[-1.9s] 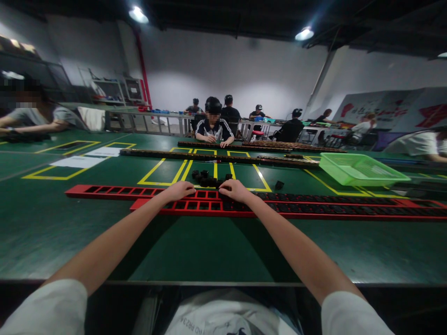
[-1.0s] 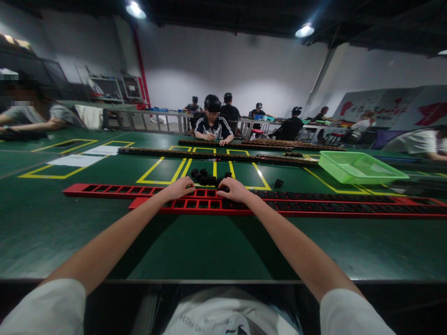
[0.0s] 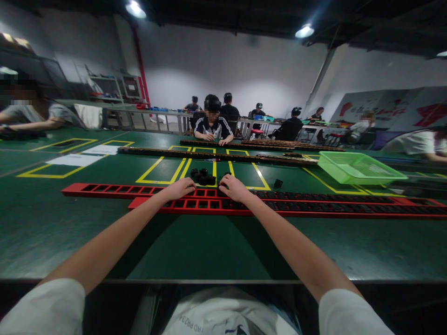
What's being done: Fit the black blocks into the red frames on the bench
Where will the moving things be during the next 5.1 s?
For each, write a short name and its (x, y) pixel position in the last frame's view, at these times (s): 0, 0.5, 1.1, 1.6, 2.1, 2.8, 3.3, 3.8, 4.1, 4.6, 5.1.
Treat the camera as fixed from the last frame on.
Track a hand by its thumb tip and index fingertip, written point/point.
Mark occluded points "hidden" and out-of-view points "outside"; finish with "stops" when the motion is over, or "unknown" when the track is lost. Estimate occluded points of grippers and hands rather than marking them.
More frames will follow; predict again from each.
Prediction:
small black block: (222, 182) (223, 183) (224, 182) (224, 184) (216, 188) (211, 192) (210, 193) (212, 193) hidden hidden hidden
right hand: (219, 187)/(219, 187) (220, 186)/(219, 186) (221, 185)/(223, 180) (220, 187)/(223, 184) (215, 191)/(213, 187) (211, 194)/(204, 187) (211, 194)/(203, 189) (213, 195)/(205, 191) (220, 194)/(215, 192) (218, 195)/(215, 191) (221, 189)/(221, 191)

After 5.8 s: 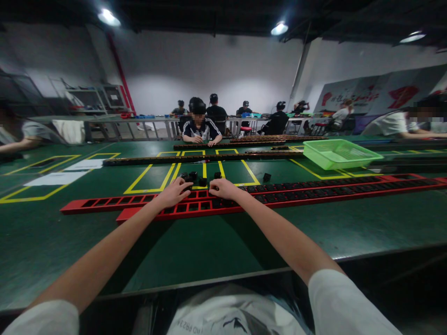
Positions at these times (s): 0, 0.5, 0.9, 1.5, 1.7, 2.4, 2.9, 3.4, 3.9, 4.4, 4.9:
small black block: (193, 182) (190, 186) (187, 187) (184, 188) (183, 186) (191, 190) (192, 192) stops
left hand: (191, 191)/(194, 183) (190, 191)/(193, 186) (190, 191)/(189, 188) (181, 192)/(192, 184) (180, 190)/(189, 185) (193, 195)/(195, 190) (191, 196)/(199, 187) (192, 196)/(200, 188) (193, 191)/(199, 190) stops

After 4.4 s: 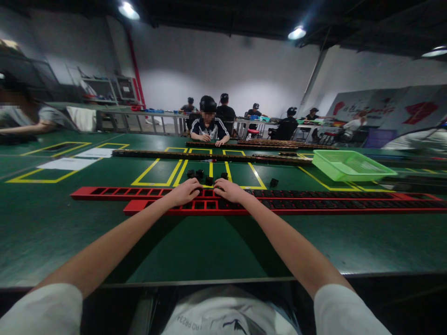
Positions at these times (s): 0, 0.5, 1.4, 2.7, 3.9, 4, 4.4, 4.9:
small black block: (209, 181) (209, 181) (214, 183) (219, 183) (209, 190) stops
right hand: (213, 190)/(213, 190) (213, 191)/(213, 191) (212, 189)/(213, 190) (222, 183)/(217, 180) (210, 195)/(206, 187) (210, 195)/(206, 187) (210, 194)/(208, 188) (210, 195)/(210, 191)

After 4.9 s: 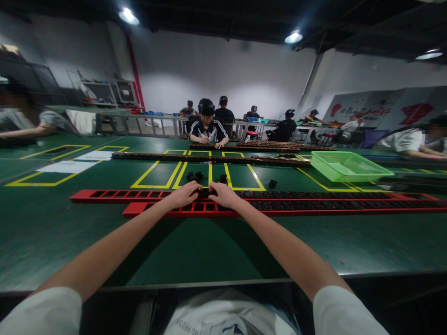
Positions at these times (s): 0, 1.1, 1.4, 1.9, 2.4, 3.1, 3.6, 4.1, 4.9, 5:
long red slotted frame: (247, 195) (247, 195) (247, 195) (247, 195) (248, 195) (254, 195) (273, 194) stops
small black block: (199, 194) (200, 193) (199, 193) (200, 194) (200, 193) (203, 194) (225, 195) stops
small black block: (210, 193) (209, 193) (208, 193) (209, 193) (208, 193) (212, 194) (235, 193) hidden hidden hidden
right hand: (209, 196)/(209, 192) (207, 194)/(207, 193) (207, 195)/(207, 192) (207, 196)/(206, 192) (206, 199)/(205, 190) (214, 199)/(213, 193) (237, 198)/(233, 193) (226, 179)/(224, 171) (222, 178)/(221, 173) (219, 182)/(220, 174)

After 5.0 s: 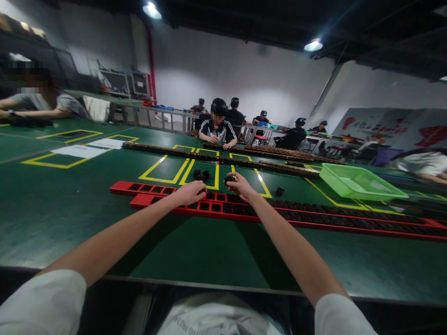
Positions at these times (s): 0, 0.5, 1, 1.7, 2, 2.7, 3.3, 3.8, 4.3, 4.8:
small black block: (230, 180) (228, 184) (225, 189) (222, 195) stops
left hand: (206, 193)/(205, 194) (206, 193)/(205, 194) (206, 193)/(205, 195) (206, 193)/(205, 195) (206, 193)/(205, 195) (205, 190)/(203, 185) (204, 188)/(202, 183) (203, 188)/(203, 182) (200, 186)/(201, 185) (198, 180)/(204, 181)
right hand: (227, 183)/(229, 176) (222, 187)/(222, 183) (220, 191)/(220, 189) (220, 189)/(218, 192) (219, 188)/(218, 190) (218, 194)/(216, 194) stops

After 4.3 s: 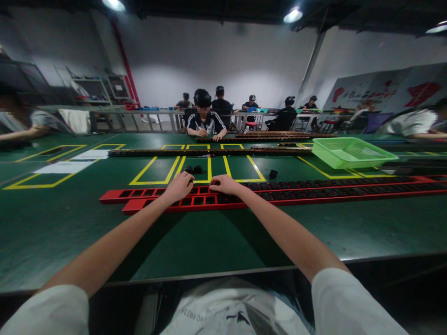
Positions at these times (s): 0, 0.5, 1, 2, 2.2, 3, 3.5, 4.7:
small black block: (190, 175) (192, 177) (193, 180) (196, 184) (196, 185) (194, 187) stops
left hand: (192, 182)/(194, 180) (189, 176)/(196, 176) (195, 183)/(200, 174) (199, 187)/(200, 183) (199, 189)/(201, 184) (193, 184)/(197, 185) (197, 186)/(199, 186) (194, 181)/(199, 184)

